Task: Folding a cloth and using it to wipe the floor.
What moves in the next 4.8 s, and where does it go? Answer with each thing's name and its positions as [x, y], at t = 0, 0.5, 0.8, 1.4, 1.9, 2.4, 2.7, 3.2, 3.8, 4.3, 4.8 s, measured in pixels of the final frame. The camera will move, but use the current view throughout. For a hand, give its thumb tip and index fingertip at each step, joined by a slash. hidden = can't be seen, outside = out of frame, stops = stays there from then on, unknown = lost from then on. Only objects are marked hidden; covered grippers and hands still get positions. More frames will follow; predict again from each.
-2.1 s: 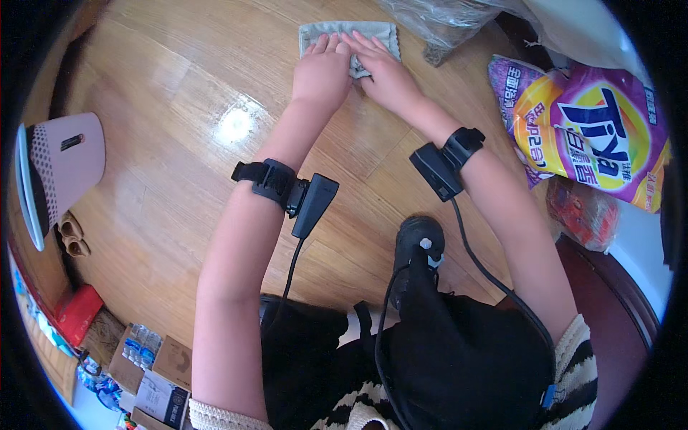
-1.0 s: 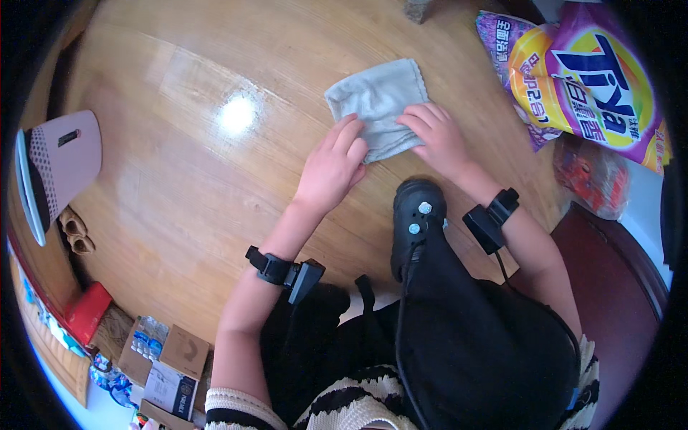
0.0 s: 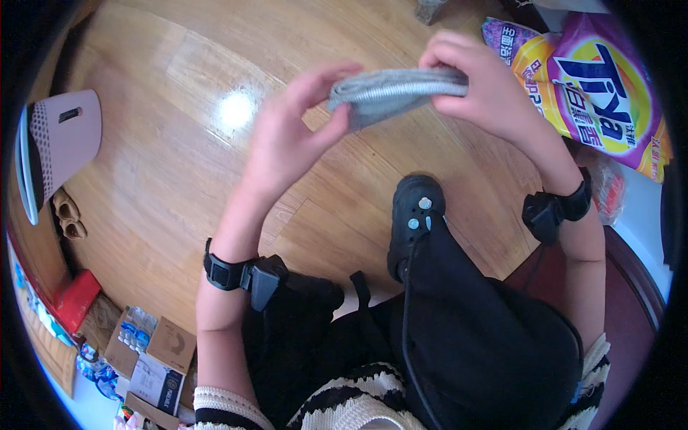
light gray cleaning cloth: [396, 94] [350, 100] [350, 101] [347, 101] [346, 94] [346, 91] [394, 110] [413, 83] [406, 127] [464, 37] [432, 59]
left hand: [349, 104]/[355, 70] [332, 165]/[345, 142] [338, 152]/[342, 135] [332, 155]/[337, 138] [336, 146]/[339, 128] [354, 141]/[357, 101] [398, 150]/[399, 120] [419, 111]/[429, 86] [395, 157]/[408, 139] [446, 59]/[461, 47] [413, 58]/[418, 53]
right hand: [435, 102]/[431, 81] [407, 139]/[398, 122] [408, 113]/[412, 113] [386, 142]/[374, 125] [375, 145]/[356, 109] [383, 121]/[362, 104] [428, 145]/[412, 126] [447, 109]/[439, 92] [436, 153]/[425, 146] [483, 73]/[477, 50] [438, 73]/[445, 55]

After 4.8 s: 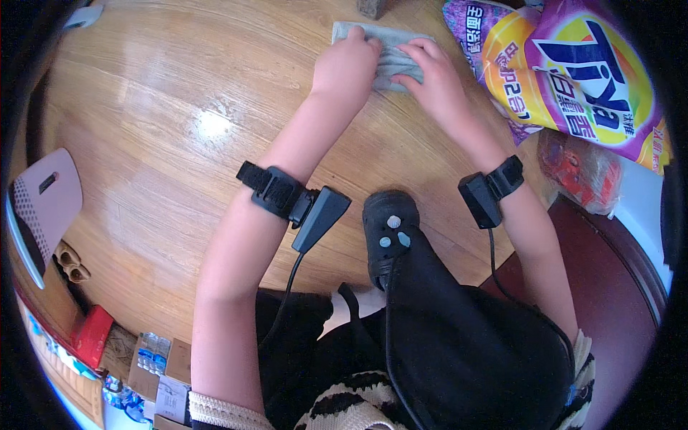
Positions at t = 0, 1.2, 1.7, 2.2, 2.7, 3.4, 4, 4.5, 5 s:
light gray cleaning cloth: [387, 57] [365, 40] [382, 104] [349, 98] [205, 18] [273, 91] [269, 118] [176, 48] [268, 126]
left hand: [365, 60]/[369, 52] [341, 40]/[342, 31] [367, 117]/[366, 102] [322, 106]/[316, 84] [194, 23]/[188, 12] [263, 103]/[260, 86] [241, 124]/[237, 108] [161, 59]/[160, 49] [277, 157]/[266, 139]
right hand: [396, 72]/[402, 49] [384, 43]/[376, 26] [403, 116]/[392, 97] [361, 90]/[348, 73] [220, 4]/[209, 0] [302, 89]/[280, 78] [282, 94]/[273, 87] [183, 32]/[168, 34] [306, 117]/[278, 121]

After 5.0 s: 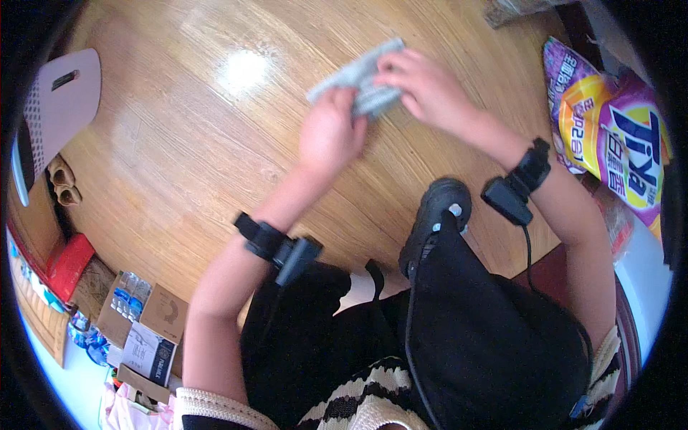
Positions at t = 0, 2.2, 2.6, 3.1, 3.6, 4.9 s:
light gray cleaning cloth: [362, 80] [432, 121] [398, 67] outside outside [410, 25]
left hand: [360, 114]/[353, 91] [419, 130]/[423, 113] [376, 68]/[374, 47] outside outside [393, 32]/[399, 17]
right hand: [404, 86]/[378, 78] [462, 127]/[450, 113] [435, 64]/[412, 48] outside [415, 3]/outside [432, 45]/[423, 23]

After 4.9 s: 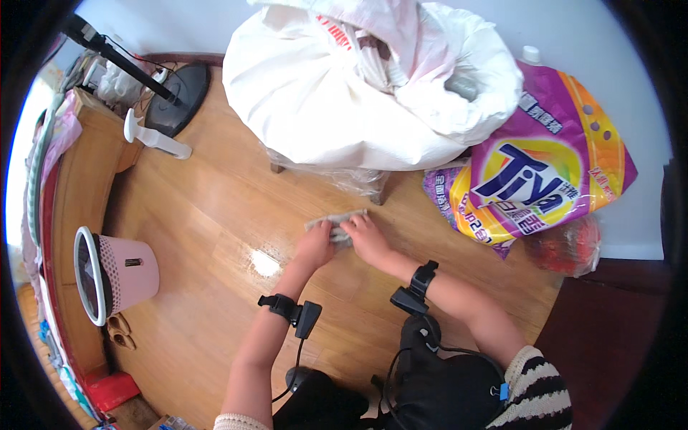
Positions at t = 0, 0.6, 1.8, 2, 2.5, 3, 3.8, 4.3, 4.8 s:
light gray cleaning cloth: [338, 228] [378, 270] [318, 207] [350, 249] [411, 252] [406, 208] [400, 294] [407, 227] [464, 253]
left hand: [330, 238]/[330, 225] [370, 284]/[375, 270] [314, 214]/[312, 199] [343, 267]/[345, 248] [391, 259]/[396, 244] [396, 222]/[400, 208] [383, 295]/[389, 283] [396, 239]/[402, 226] [451, 259]/[464, 253]
right hand: [355, 234]/[343, 224] [396, 281]/[385, 268] [335, 204]/[320, 196] [368, 253]/[353, 245] [426, 248]/[411, 237] [423, 219]/[411, 204] [410, 296]/[404, 282] [426, 246]/[415, 235] [472, 278]/[467, 263]

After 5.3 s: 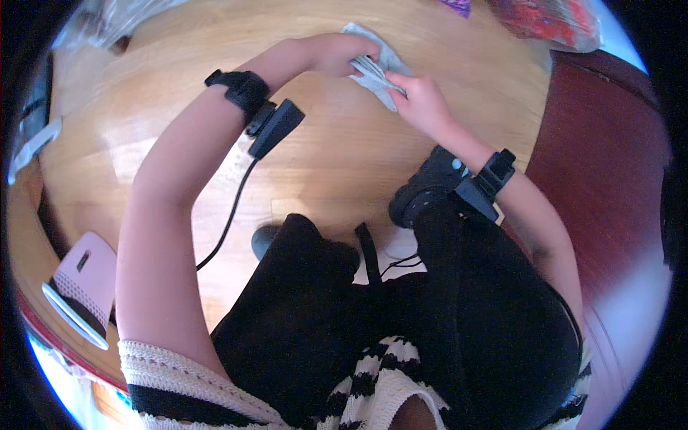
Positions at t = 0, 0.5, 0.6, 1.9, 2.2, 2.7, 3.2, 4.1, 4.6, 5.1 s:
light gray cleaning cloth: [376, 69] [331, 102] [353, 90] [366, 54] [320, 88] [481, 77] [406, 88] [251, 186] [302, 106] [334, 115]
left hand: [356, 73]/[375, 60] [305, 100]/[321, 80] [323, 85]/[340, 65] [336, 67]/[358, 51] [293, 112]/[308, 90] [462, 59]/[471, 57] [388, 76]/[406, 70] [260, 192]/[245, 192] [308, 128]/[290, 128] [311, 131]/[315, 110]
right hand: [388, 85]/[382, 71] [346, 100]/[337, 88] [366, 87]/[357, 73] [381, 76]/[373, 57] [337, 104]/[324, 89] [482, 86]/[481, 72] [418, 101]/[417, 89] [241, 162]/[240, 164] [313, 88]/[302, 91] [357, 116]/[350, 106]

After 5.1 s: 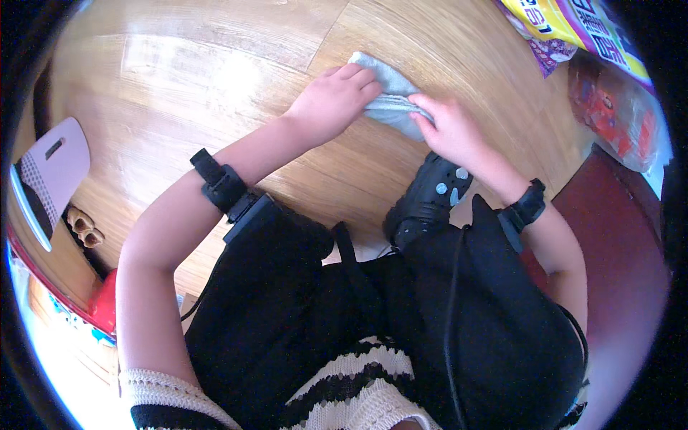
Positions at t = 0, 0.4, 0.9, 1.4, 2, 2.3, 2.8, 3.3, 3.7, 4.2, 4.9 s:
light gray cleaning cloth: [391, 99] [371, 100] [377, 104] [387, 86] [404, 70] [495, 50] [499, 46] [514, 68] [520, 72] [502, 4] hidden
pink wastebasket with white rim: [50, 175] [50, 175] [50, 175] [50, 175] [50, 175] [50, 175] [50, 175] [53, 164] [67, 164] [67, 165] [44, 205]
left hand: [360, 103]/[376, 86] [340, 92]/[358, 79] [341, 91]/[357, 77] [368, 49]/[375, 39] [341, 1]/[345, 13] [120, 85]/[147, 77] [41, 234]/[57, 204] [39, 217]/[44, 205] [45, 218]/[48, 196] [70, 232]/[84, 200] [81, 293]/[76, 278]
right hand: [413, 113]/[409, 99] [384, 120]/[383, 108] [389, 115]/[384, 104] [426, 59]/[408, 57] [461, 53]/[434, 45] [526, 66]/[507, 50] [532, 70]/[518, 54] [548, 90]/[533, 74] [549, 89]/[534, 73] [560, 1]/outside unknown

